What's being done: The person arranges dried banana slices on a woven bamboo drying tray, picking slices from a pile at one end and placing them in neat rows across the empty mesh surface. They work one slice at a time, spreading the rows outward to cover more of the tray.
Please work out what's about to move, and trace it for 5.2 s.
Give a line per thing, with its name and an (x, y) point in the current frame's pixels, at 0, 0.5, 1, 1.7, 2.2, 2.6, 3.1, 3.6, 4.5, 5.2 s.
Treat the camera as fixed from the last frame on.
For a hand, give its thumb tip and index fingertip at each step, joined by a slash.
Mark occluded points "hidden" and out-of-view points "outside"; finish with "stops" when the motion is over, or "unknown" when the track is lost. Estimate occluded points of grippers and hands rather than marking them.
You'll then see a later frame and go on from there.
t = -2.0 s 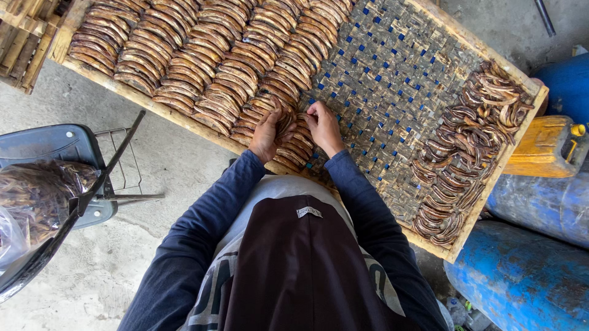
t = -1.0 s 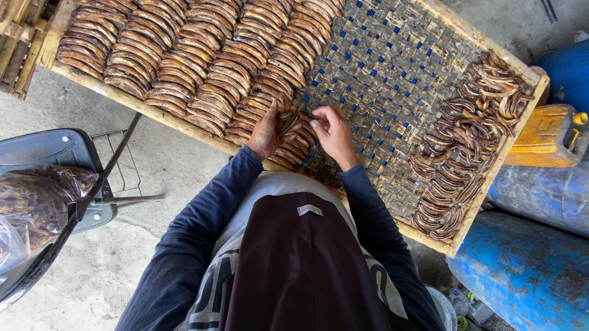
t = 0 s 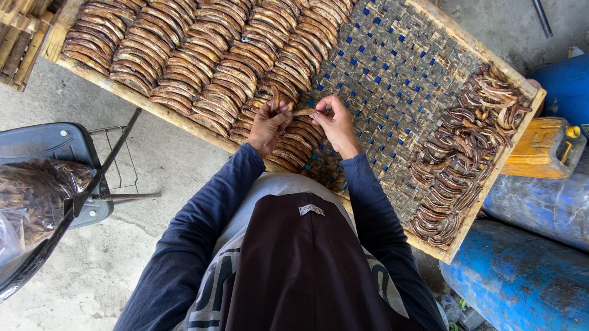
small bunch of dried banana slices: (274, 101) (296, 100) (295, 99) (290, 93) (303, 90) (288, 89) (300, 98) hidden hidden hidden
dried banana slice: (304, 112) (311, 114) (316, 117) hidden hidden hidden hidden hidden hidden hidden
left hand: (286, 112)/(282, 103) (300, 111)/(300, 98) (300, 114)/(294, 103) (298, 102)/(296, 99) (301, 103)/(302, 92) (292, 94)/(288, 90) (304, 102)/(299, 95) (301, 107)/(296, 100) (316, 119)/(315, 117) (304, 101)/(299, 97)
right hand: (315, 114)/(319, 107) (322, 118)/(323, 115) (335, 128)/(336, 126) (317, 109)/(315, 99) (326, 112)/(331, 108) (326, 120)/(330, 117) (329, 119)/(331, 116) (332, 124)/(334, 123) (325, 104)/(327, 96) (327, 109)/(329, 104)

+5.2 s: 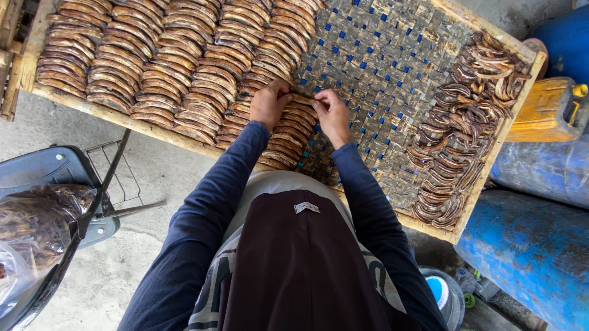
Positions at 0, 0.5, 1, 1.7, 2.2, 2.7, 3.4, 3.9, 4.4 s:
few dried banana slices: hidden hidden (415, 148) (415, 147) (391, 176) (317, 136) (277, 123) (289, 116) (286, 96)
left hand: (290, 96)/(284, 92) (284, 96)/(283, 91) (297, 114)/(298, 108) (312, 138)/(313, 133) (373, 173)/(384, 146) (319, 124)/(317, 119) (269, 109)/(270, 108) (287, 100)/(283, 101) (292, 85)/(290, 79)
right hand: (315, 102)/(317, 96) (348, 114)/(351, 113) (396, 159)/(413, 139) (419, 148)/(423, 142) (400, 170)/(401, 162) (324, 134)/(326, 122) (308, 92)/(311, 86) (293, 122)/(296, 106) (312, 90)/(315, 85)

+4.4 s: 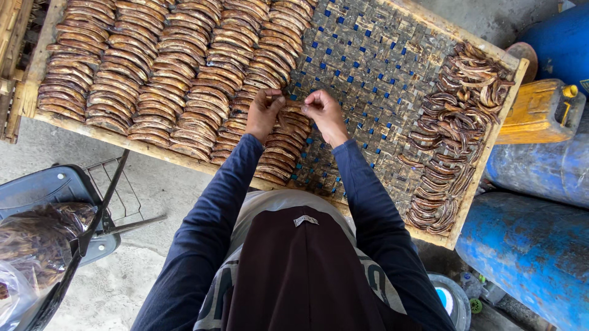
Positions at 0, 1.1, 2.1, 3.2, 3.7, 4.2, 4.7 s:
few dried banana slices: (278, 110) (287, 111) (298, 97) hidden hidden hidden hidden
handful of dried banana slices: hidden hidden hidden (474, 89) (474, 89) (473, 67) (488, 69)
left hand: (283, 100)/(281, 94) (290, 94)/(293, 101) (303, 87)/(300, 81) (286, 93)/(285, 92) (272, 129)/(271, 128) (268, 179)/(267, 175) (291, 161)/(291, 155)
right hand: (303, 104)/(306, 99) (289, 122)/(295, 106) (306, 86)/(309, 81) (336, 111)/(342, 107) (434, 127)/(455, 120) (464, 58)/(469, 47) (489, 76)/(503, 72)

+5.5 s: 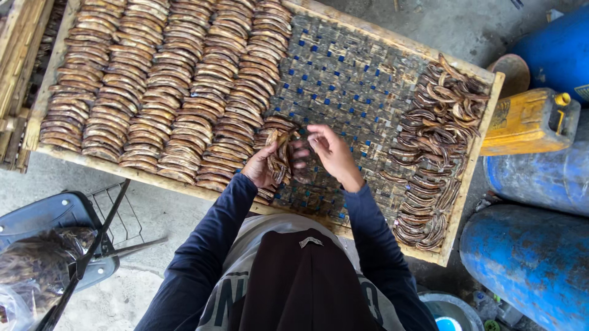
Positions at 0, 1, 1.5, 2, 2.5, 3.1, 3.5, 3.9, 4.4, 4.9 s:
handful of dried banana slices: (280, 158) (248, 119) (255, 113) (262, 133) (258, 125) (266, 105) (264, 103) (269, 122) (264, 134) (256, 114)
dried banana slice: hidden hidden hidden hidden (277, 106) (286, 111) (289, 115) hidden hidden hidden
left hand: (275, 141)/(300, 143) (258, 114)/(257, 109) (263, 110)/(265, 107) (265, 111)/(278, 115) (268, 120)/(269, 116) (274, 110)/(270, 105) (274, 105)/(267, 99) (259, 95)/(281, 101) (263, 107)/(285, 123) (269, 112)/(270, 103)
right hand: (309, 143)/(305, 127) (287, 113)/(284, 107) (299, 121)/(298, 118) (275, 126)/(273, 112) (294, 100)/(294, 93) (299, 117)/(295, 113) (306, 119)/(303, 112) (273, 117)/(277, 96) (281, 129)/(282, 119) (292, 109)/(292, 104)

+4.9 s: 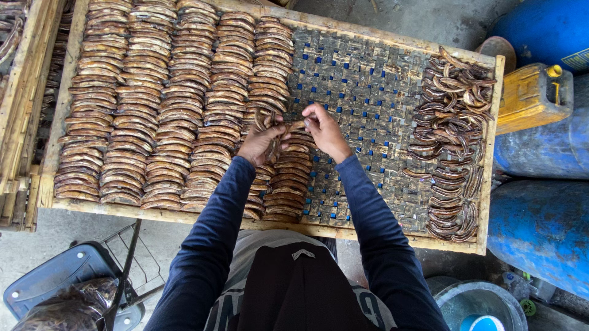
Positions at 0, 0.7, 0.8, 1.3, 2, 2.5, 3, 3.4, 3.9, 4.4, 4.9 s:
handful of dried banana slices: (269, 133) (266, 124) (271, 129) (265, 120) (281, 129) (277, 131) (272, 116) (280, 123) (282, 128) (272, 112) (280, 105)
left hand: (282, 128)/(281, 120) (280, 118)/(280, 115) (280, 119)/(284, 118) (272, 108)/(275, 107) (280, 104)/(297, 118) (281, 108)/(293, 119) (280, 107)/(277, 106) (274, 96)/(291, 109) (284, 106)/(291, 109) (281, 103)/(276, 95) (288, 110)/(286, 101)
right hand: (305, 122)/(305, 117) (310, 123)/(310, 115) (304, 121)/(305, 111) (302, 115)/(300, 110) (306, 114)/(307, 104) (299, 110)/(296, 104) (314, 114)/(312, 109) (309, 112)/(310, 105) (299, 107)/(299, 100) (312, 107)/(312, 100) (318, 110)/(312, 105)

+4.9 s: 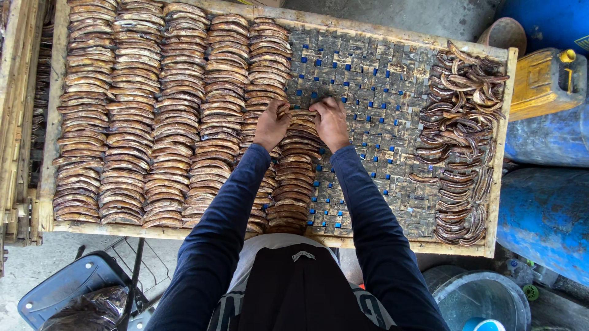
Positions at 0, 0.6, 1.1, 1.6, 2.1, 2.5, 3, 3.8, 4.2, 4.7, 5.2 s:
handful of dried banana slices: (279, 110) (283, 112) (278, 126) (285, 122) (280, 101) (281, 100) (275, 102) (265, 117) (266, 125) (282, 111) (281, 130)
dried banana slice: hidden hidden hidden hidden hidden hidden (283, 119) (294, 116) (293, 111) (303, 103) (305, 102)
left hand: (287, 115)/(285, 105) (283, 102)/(284, 92) (284, 110)/(283, 105) (293, 103)/(290, 100) (290, 101)/(283, 97) (288, 105)/(280, 94) (280, 97)/(279, 87) (275, 103)/(273, 100) (274, 115)/(272, 111) (292, 113)/(290, 106) (285, 104)/(289, 100)
right hand: (318, 114)/(313, 108) (287, 131)/(300, 119) (309, 114)/(310, 106) (313, 105)/(304, 92) (320, 111)/(307, 103) (322, 110)/(317, 103) (290, 119)/(295, 107) (309, 98)/(305, 88) (297, 101)/(296, 97) (316, 102)/(317, 99) (324, 103)/(323, 94)

